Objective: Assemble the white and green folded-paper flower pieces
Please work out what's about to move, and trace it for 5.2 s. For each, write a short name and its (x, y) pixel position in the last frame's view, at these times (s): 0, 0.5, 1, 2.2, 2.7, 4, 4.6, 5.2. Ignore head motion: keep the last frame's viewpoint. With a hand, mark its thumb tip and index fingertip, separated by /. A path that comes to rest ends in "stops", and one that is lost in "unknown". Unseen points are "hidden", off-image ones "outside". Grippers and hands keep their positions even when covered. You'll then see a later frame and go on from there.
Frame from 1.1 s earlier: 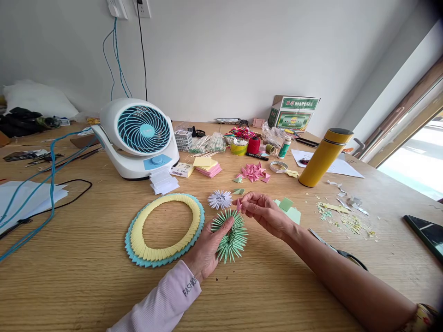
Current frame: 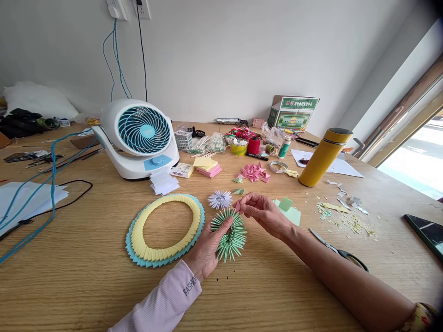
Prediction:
small pink folded-paper piece: (237, 207) (238, 205) (238, 203) (242, 199) (244, 198) (249, 194) stops
right hand: (240, 207)/(241, 208) (242, 203)/(237, 198) (240, 205)/(239, 201) (242, 204)/(243, 198) (243, 202)/(245, 196) (249, 198)/(250, 190) stops

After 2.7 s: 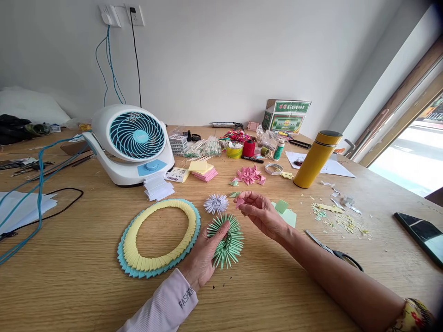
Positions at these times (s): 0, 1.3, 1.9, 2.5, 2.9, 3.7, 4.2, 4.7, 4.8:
small pink folded-paper piece: (239, 202) (244, 198) (245, 196) (245, 196) (246, 196) (249, 210) stops
left hand: (233, 222)/(230, 221) (234, 223)/(230, 221) (236, 223)/(231, 220) (234, 223)/(230, 219) (236, 220)/(231, 219) (241, 220)/(242, 217) stops
right hand: (239, 206)/(240, 200) (244, 202)/(245, 194) (245, 202)/(247, 192) (245, 200)/(246, 191) (247, 200)/(246, 191) (251, 213)/(244, 205) (249, 216)/(242, 208) stops

